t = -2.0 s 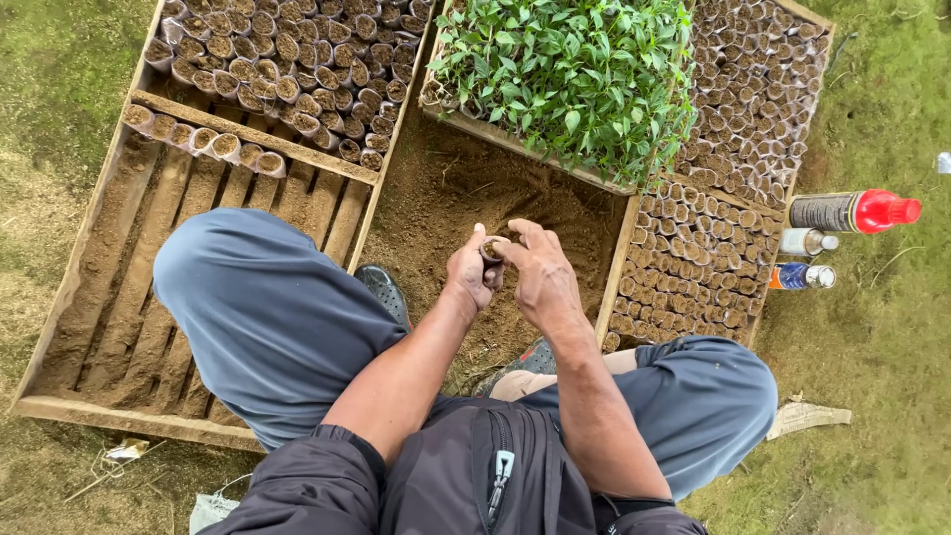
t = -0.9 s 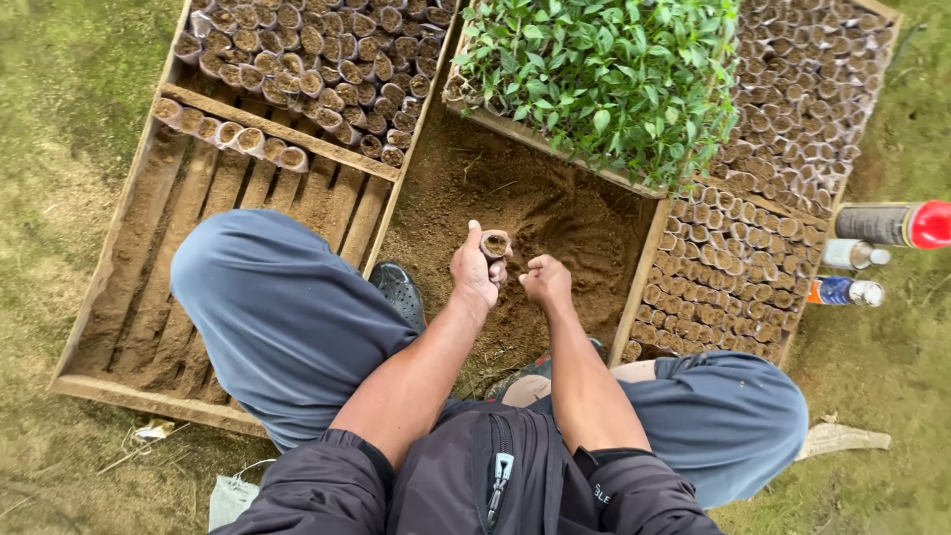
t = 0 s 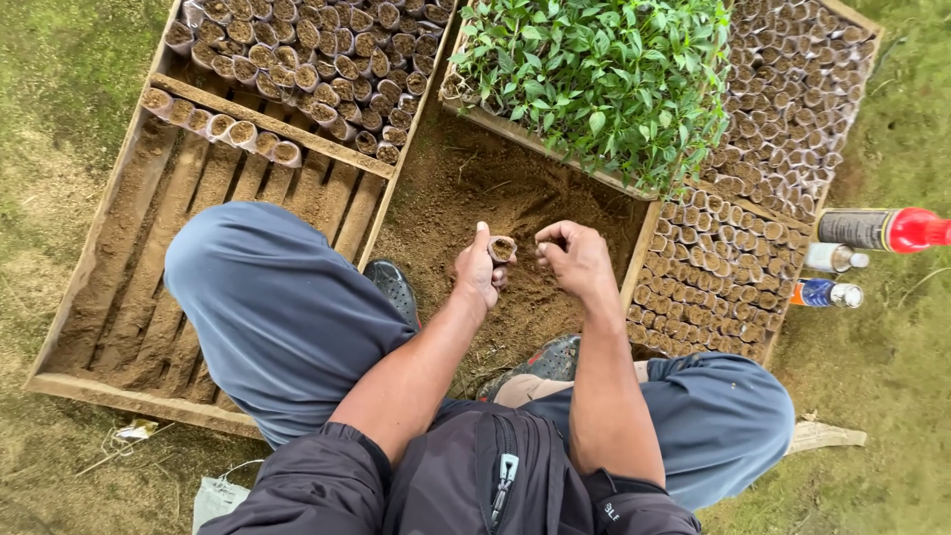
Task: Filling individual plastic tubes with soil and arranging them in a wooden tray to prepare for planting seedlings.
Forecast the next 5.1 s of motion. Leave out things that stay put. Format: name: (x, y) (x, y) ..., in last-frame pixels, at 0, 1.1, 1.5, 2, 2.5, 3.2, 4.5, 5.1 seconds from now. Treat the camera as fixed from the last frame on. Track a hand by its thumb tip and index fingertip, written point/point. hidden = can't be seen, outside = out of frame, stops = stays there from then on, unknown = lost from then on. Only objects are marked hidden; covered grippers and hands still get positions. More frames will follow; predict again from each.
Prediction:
soil-filled clear plastic tube: (502, 250) (518, 256) (528, 251) (535, 243) (527, 244) (227, 8) (318, 178) (320, 172)
left hand: (475, 224)/(504, 242) (501, 219)/(528, 226) (501, 226)/(525, 230) (547, 251)/(533, 224) (544, 259)/(531, 233) (275, 17)/outside (335, 177)/(309, 183) (337, 180)/(318, 187)
right hand: (543, 249)/(536, 241) (501, 272)/(518, 235) (508, 263)/(521, 234) (535, 248)/(542, 227) (516, 254)/(531, 234) (531, 256)/(567, 215) (539, 274)/(545, 252) (535, 276)/(533, 257)

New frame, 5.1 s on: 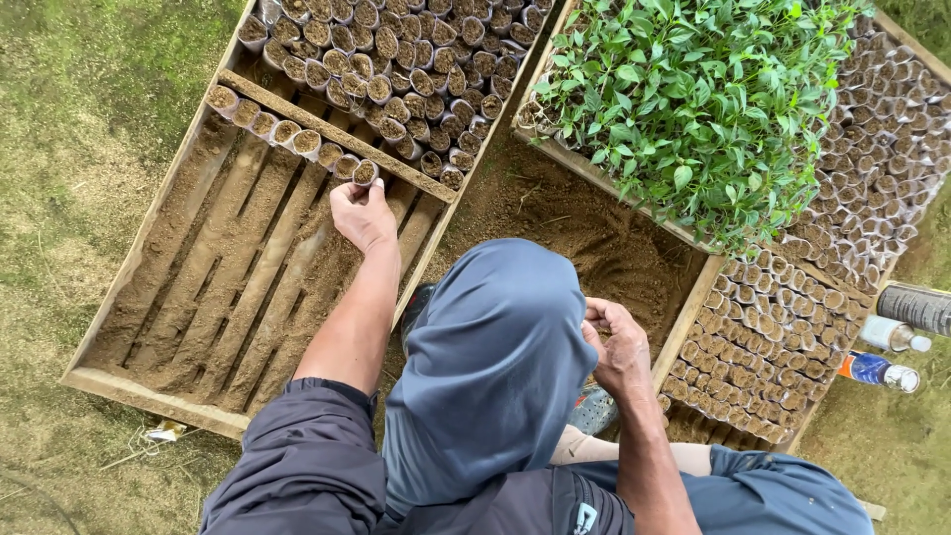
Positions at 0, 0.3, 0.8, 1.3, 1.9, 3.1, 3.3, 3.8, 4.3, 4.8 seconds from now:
small clear plastic tube: hidden hidden hidden hidden hidden hidden hidden outside (639, 367) (589, 341)
left hand: (379, 182)/(359, 186) (379, 188)/(358, 190) (439, 181)/(435, 153) (762, 218)/(749, 141) (614, 332)/(588, 301) (577, 331)/(555, 312) (575, 331)/(555, 312) (580, 344)/(569, 322) (595, 345)/(589, 331) (572, 318)/(574, 314)
right hand: (580, 322)/(581, 301) (581, 321)/(581, 303) (635, 316)/(664, 289) outside (672, 533)/(664, 525) outside outside outside (708, 398)/(705, 396) (616, 353)/(620, 346)

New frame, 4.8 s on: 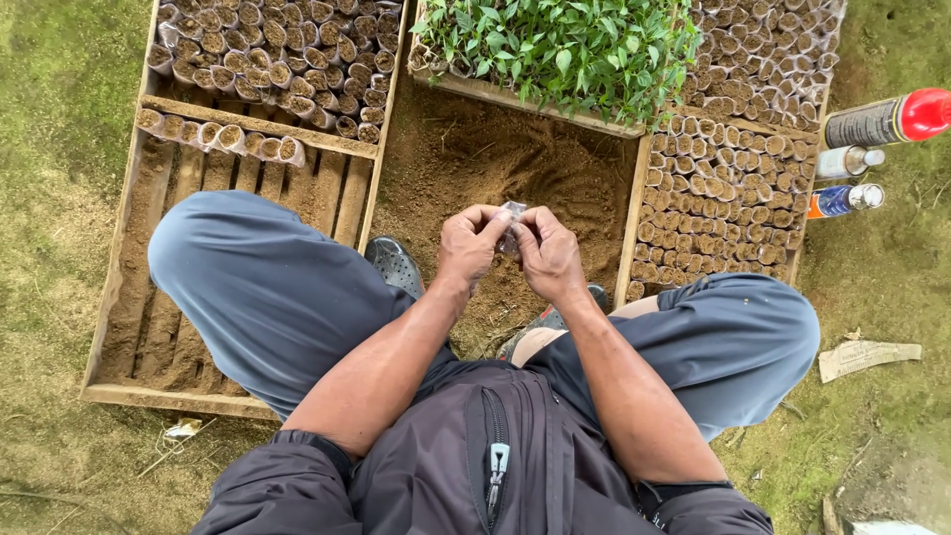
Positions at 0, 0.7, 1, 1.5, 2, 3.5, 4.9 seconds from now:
small clear plastic tube: (510, 223) (469, 205) (468, 201) (516, 218) (517, 219) (508, 228) (499, 239)
left hand: (491, 209)/(494, 207) (465, 205)/(475, 208) (464, 204)/(477, 214) (506, 206)/(523, 217) (498, 202)/(517, 224) (502, 214)/(517, 222) (486, 219)/(510, 231)
right hand: (531, 222)/(533, 214) (481, 253)/(463, 243) (504, 231)/(495, 231) (532, 221)/(527, 218) (537, 218)/(535, 219) (503, 235)/(512, 239) (499, 245)/(497, 241)

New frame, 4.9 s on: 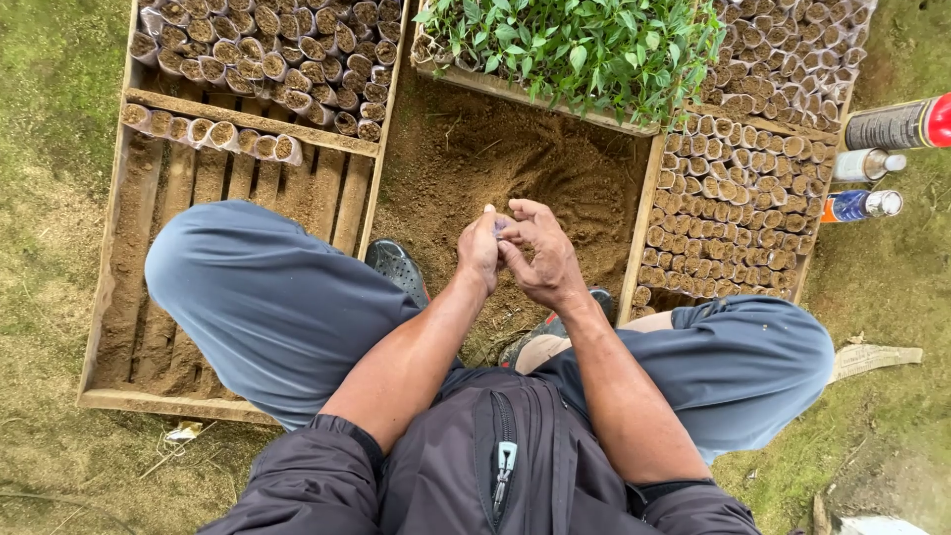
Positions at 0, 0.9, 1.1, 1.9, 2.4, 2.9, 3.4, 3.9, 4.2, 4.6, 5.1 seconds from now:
small clear plastic tube: (501, 232) (477, 229) (475, 230) (480, 227) (499, 229) stops
left hand: (487, 209)/(511, 223) (460, 203)/(488, 215) (458, 203)/(486, 216) (460, 207)/(488, 218) (470, 212)/(500, 230) (479, 216)/(505, 234) (481, 215)/(508, 234) (481, 214)/(511, 237) (479, 215)/(509, 237) (476, 214)/(506, 235) (478, 211)/(499, 232)
right hand: (501, 241)/(499, 237) (496, 226)/(499, 179) (501, 224)/(493, 203) (516, 217)/(520, 207) (518, 223)/(514, 207) (506, 243)/(494, 234) (506, 243)/(493, 234) (508, 239)/(493, 234) stops

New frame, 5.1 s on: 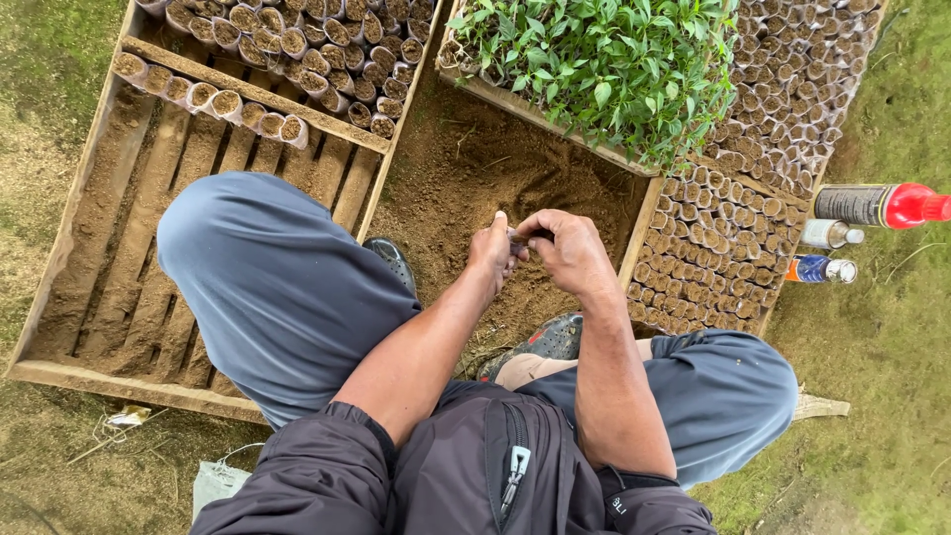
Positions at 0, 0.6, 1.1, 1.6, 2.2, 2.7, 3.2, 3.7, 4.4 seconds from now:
small clear plastic tube: (514, 238) (517, 238) (513, 233) (514, 231) (515, 226) (517, 226) (514, 225) (494, 211) (493, 213)
left hand: (495, 214)/(512, 238) (495, 211)/(512, 234) (496, 205)/(520, 229) (492, 204)/(515, 226) (492, 194)/(511, 225) (502, 193)/(519, 215) (502, 190)/(514, 216) (469, 182)/(499, 198) (465, 189)/(497, 207)
right hand: (532, 248)/(518, 240) (536, 238)/(519, 229) (545, 235)/(522, 234) (523, 237)/(523, 241) (519, 237)/(520, 233) (515, 244)/(521, 214) (513, 237)/(516, 222) (536, 234)/(534, 222) (501, 246)/(502, 239)

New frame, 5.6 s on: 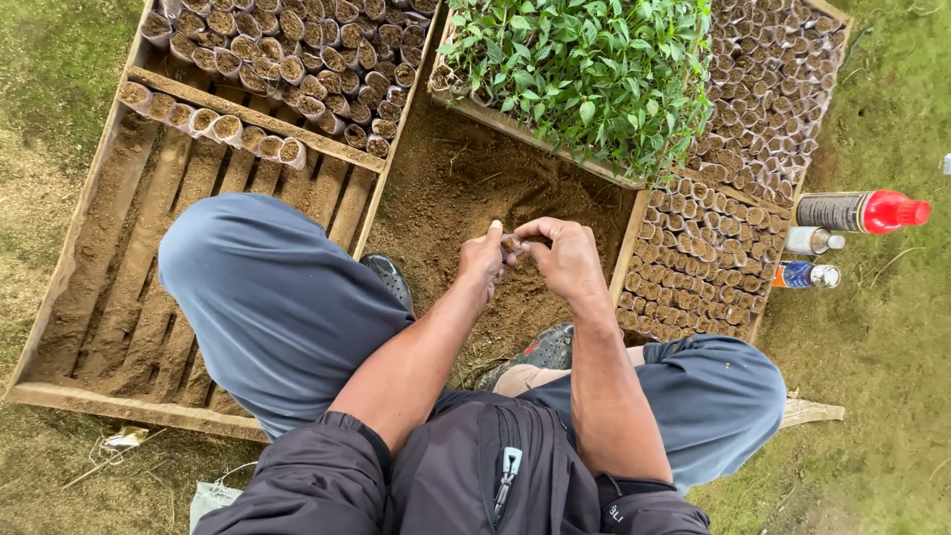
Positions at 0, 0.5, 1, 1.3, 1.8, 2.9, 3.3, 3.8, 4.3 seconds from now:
small clear plastic tube: (510, 245) (510, 251) (510, 242) (510, 243) (505, 241) (484, 228) (490, 230) (505, 239) (506, 251)
left hand: (491, 225)/(512, 243) (495, 224)/(512, 241) (495, 215)/(514, 233) (492, 214)/(510, 232) (492, 208)/(504, 230) (460, 206)/(489, 218) (468, 208)/(495, 220) (485, 218)/(505, 237) (494, 224)/(506, 246)
right hand: (524, 249)/(513, 237) (520, 259)/(507, 244) (523, 261)/(511, 244) (514, 260)/(508, 240) (504, 256)/(509, 230) (505, 253)/(513, 236) (513, 248)/(512, 243) (543, 236)/(538, 228) (517, 249)/(500, 253)

